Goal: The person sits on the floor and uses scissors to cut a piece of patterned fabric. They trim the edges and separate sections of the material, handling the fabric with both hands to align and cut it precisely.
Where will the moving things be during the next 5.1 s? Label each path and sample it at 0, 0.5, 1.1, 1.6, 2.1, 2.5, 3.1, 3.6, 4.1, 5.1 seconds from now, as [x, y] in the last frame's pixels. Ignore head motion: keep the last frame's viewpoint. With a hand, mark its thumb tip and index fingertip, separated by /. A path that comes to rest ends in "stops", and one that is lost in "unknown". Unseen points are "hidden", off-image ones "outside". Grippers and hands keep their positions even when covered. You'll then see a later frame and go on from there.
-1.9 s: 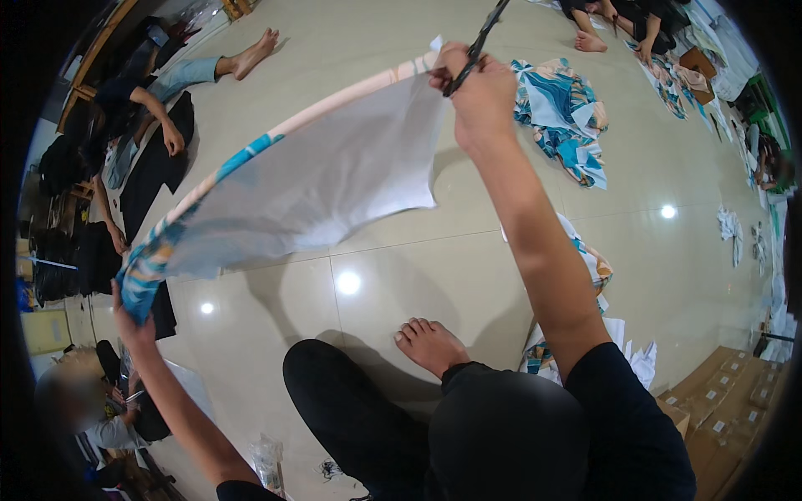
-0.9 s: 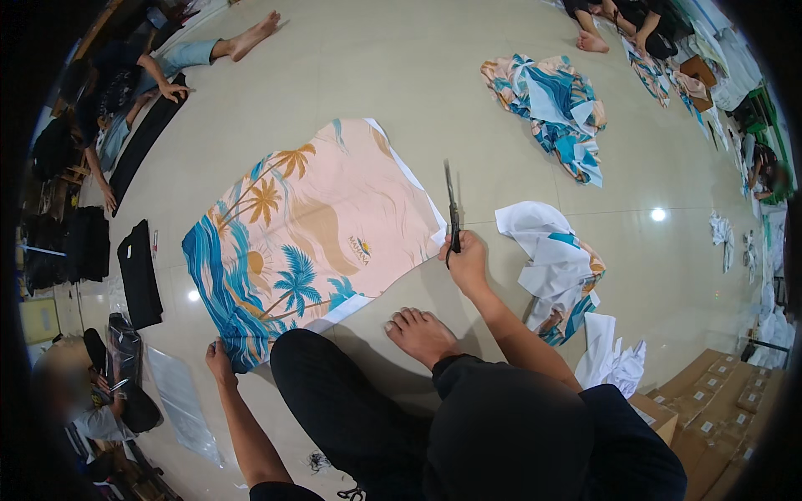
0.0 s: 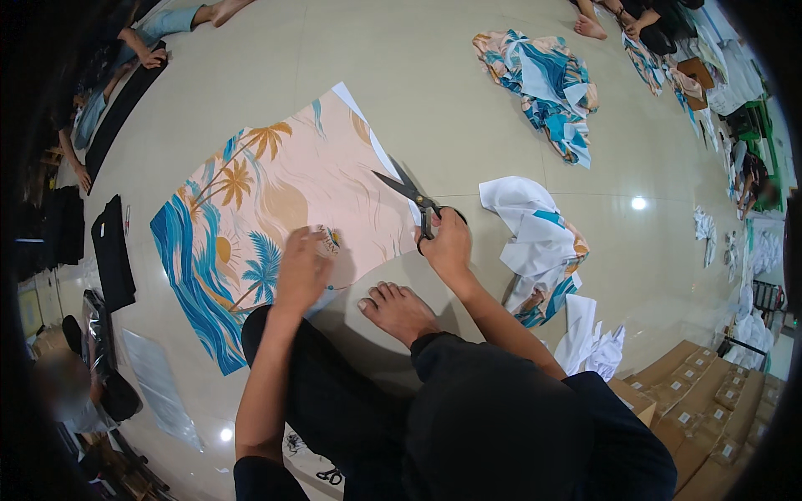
peach tropical-print fabric panel: [282, 213] [284, 223] stops
large black scissors: [417, 199] [465, 282] [440, 288] [437, 280] [436, 279] [436, 279] [435, 280] [431, 268] [431, 269] [427, 255]
left hand: [327, 262]/[322, 234] [396, 264]/[398, 248] [398, 259]/[397, 246] unknown
right hand: [422, 232]/[439, 221] [455, 303]/[464, 315] [437, 311]/[439, 322] [434, 301]/[438, 313] [432, 300]/[437, 312] [431, 301]/[436, 314] [432, 301]/[437, 314] [425, 286]/[436, 301] [424, 287]/[434, 301] [418, 272]/[429, 285]

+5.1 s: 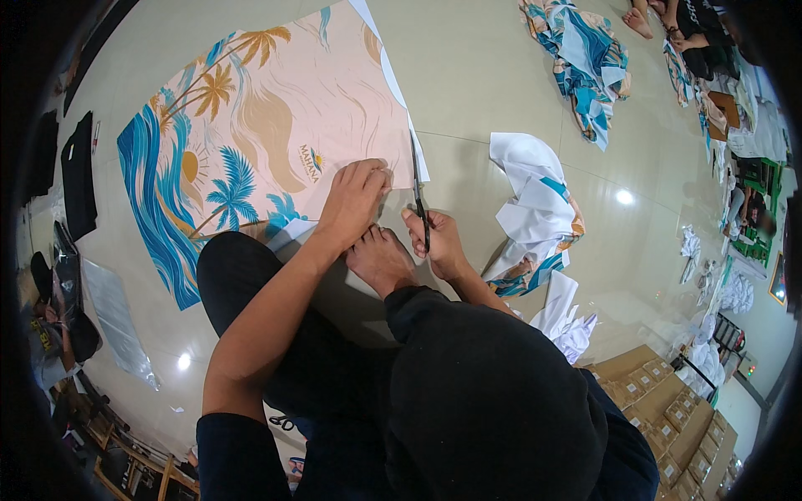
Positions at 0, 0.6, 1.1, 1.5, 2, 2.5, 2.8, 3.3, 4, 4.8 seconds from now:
large black scissors: [419, 194] [418, 190] [416, 179] [416, 181] [415, 171] [413, 170] [413, 170] [420, 173] [445, 135] [443, 137]
right hand: [404, 211]/[414, 228] [405, 207]/[413, 225] [402, 196]/[410, 212] [401, 197]/[409, 214] [400, 187]/[410, 207] [399, 185]/[407, 202] [399, 186]/[407, 203] [408, 191]/[415, 207] [455, 161]/[473, 165] [455, 163]/[471, 166]

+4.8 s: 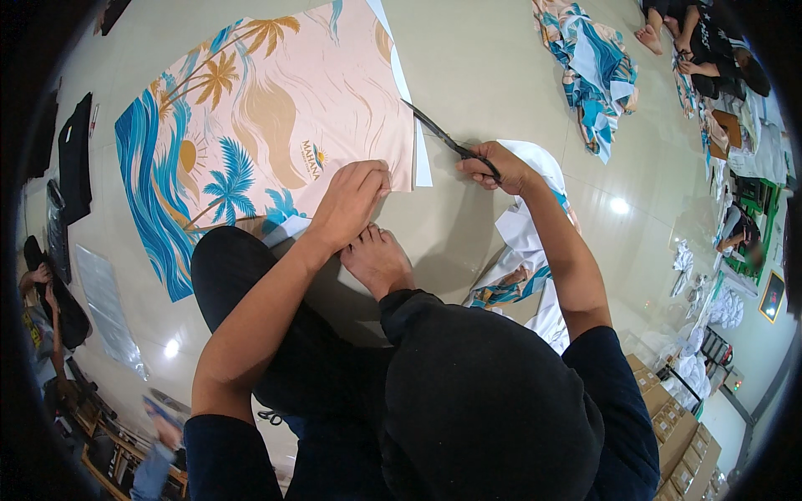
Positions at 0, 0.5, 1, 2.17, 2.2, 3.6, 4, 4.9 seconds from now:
large black scissors: [449, 140] [445, 145] [442, 147] [428, 138] [429, 138] [419, 143] [418, 146] [409, 127]
right hand: [458, 167]/[474, 171] [452, 171]/[466, 176] [444, 176]/[457, 183] [426, 165]/[441, 174] [425, 165]/[440, 174] [414, 173]/[424, 181] [415, 177]/[425, 186] [398, 154]/[408, 162]

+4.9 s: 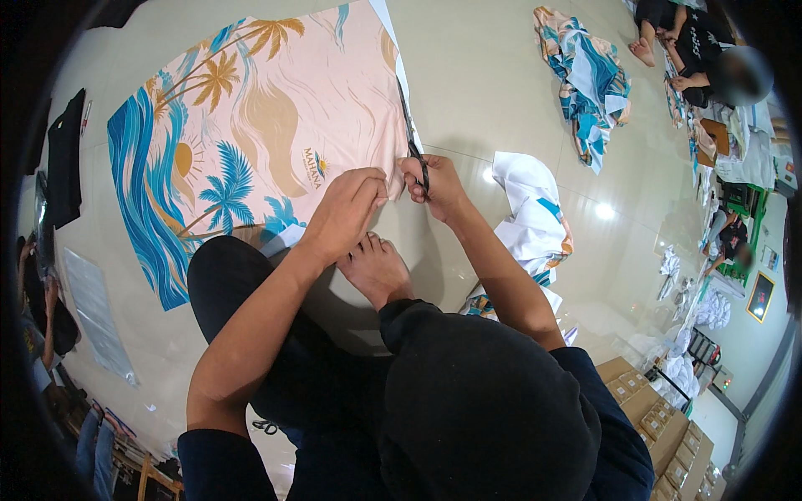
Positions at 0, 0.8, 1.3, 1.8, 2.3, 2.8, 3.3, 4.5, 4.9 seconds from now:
peach tropical-print fabric panel: [262, 137] [263, 136] [261, 136] [257, 135] [250, 134] [248, 134] [246, 132] [240, 130] [239, 129]
large black scissors: [411, 138] [410, 137] [408, 129] [401, 128] [395, 121] [392, 117] [390, 120] [381, 105] [379, 101]
left hand: [378, 200]/[379, 193] [375, 196]/[375, 186] [377, 198]/[376, 189] [373, 198]/[373, 188] [363, 190]/[362, 181] [361, 189]/[360, 179] [340, 160]/[338, 153] [331, 153]/[330, 149] [329, 154]/[327, 154]
right hand: [400, 164]/[409, 172] [399, 160]/[408, 174] [394, 149]/[403, 160] [387, 151]/[396, 163] [377, 140]/[386, 153] [376, 138]/[386, 151] [371, 137]/[378, 152] [360, 122]/[360, 137] [357, 116]/[360, 130]

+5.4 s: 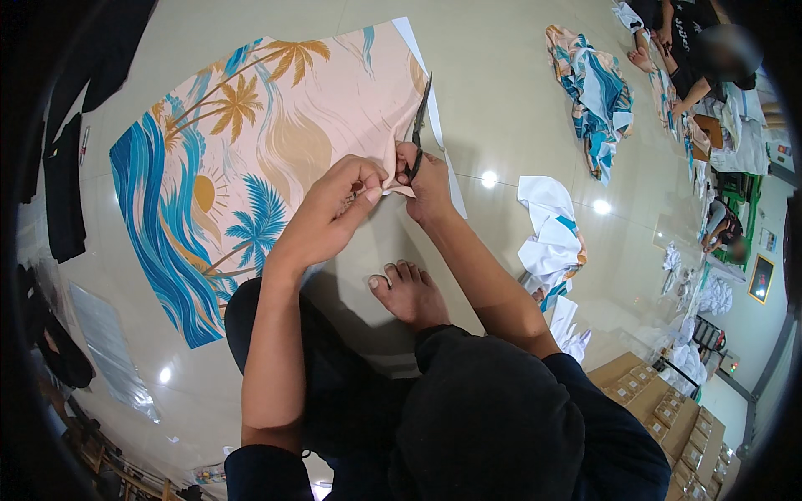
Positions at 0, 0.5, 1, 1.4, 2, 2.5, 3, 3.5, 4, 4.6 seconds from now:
peach tropical-print fabric panel: [278, 164] [277, 165] [278, 165] [279, 164] [285, 160] [290, 159] [296, 158] [330, 171] [314, 176] [316, 175]
large black scissors: [417, 128] [417, 125] [419, 125] [429, 129] [454, 127] [457, 135] [474, 270] [482, 322] [485, 249] [465, 206]
narrow white fabric strip: [442, 147] [442, 147] [442, 147] [442, 147] [442, 147] [442, 147] [477, 209] [502, 264] stops
left hand: [378, 193]/[372, 192] [382, 198]/[376, 197] [383, 197]/[374, 197] [388, 202]/[381, 199] [408, 218]/[401, 219] [405, 220]/[400, 214] [418, 212]/[418, 191] [417, 262]/[416, 256] [440, 217]/[434, 201] [434, 209]/[429, 204]
right hand: [396, 144]/[399, 155] [397, 136]/[401, 151] [399, 137]/[402, 152] [416, 147]/[419, 160] [454, 153]/[467, 162] [461, 161]/[473, 171] [470, 296]/[479, 297] [474, 341]/[481, 343] [472, 269]/[474, 286] [458, 229]/[465, 245]

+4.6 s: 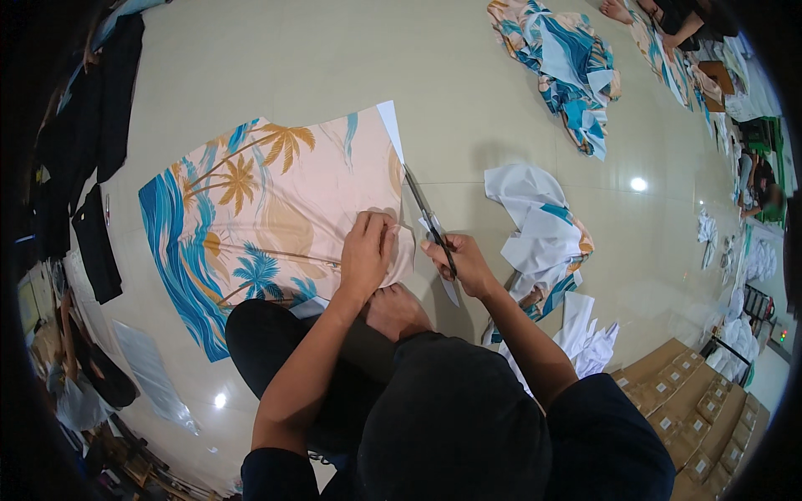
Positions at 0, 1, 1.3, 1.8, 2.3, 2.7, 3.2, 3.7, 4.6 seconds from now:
large black scissors: [429, 219] [423, 212] [423, 210] [423, 210] [425, 213] [420, 204] [418, 199] [420, 202] [411, 182]
right hand: [424, 244]/[437, 258] [417, 236]/[430, 249] [417, 235]/[428, 248] [417, 236]/[429, 249] [420, 238]/[432, 252] [413, 226]/[426, 241] [410, 222]/[422, 235] [411, 224]/[424, 239] [403, 207]/[414, 218]

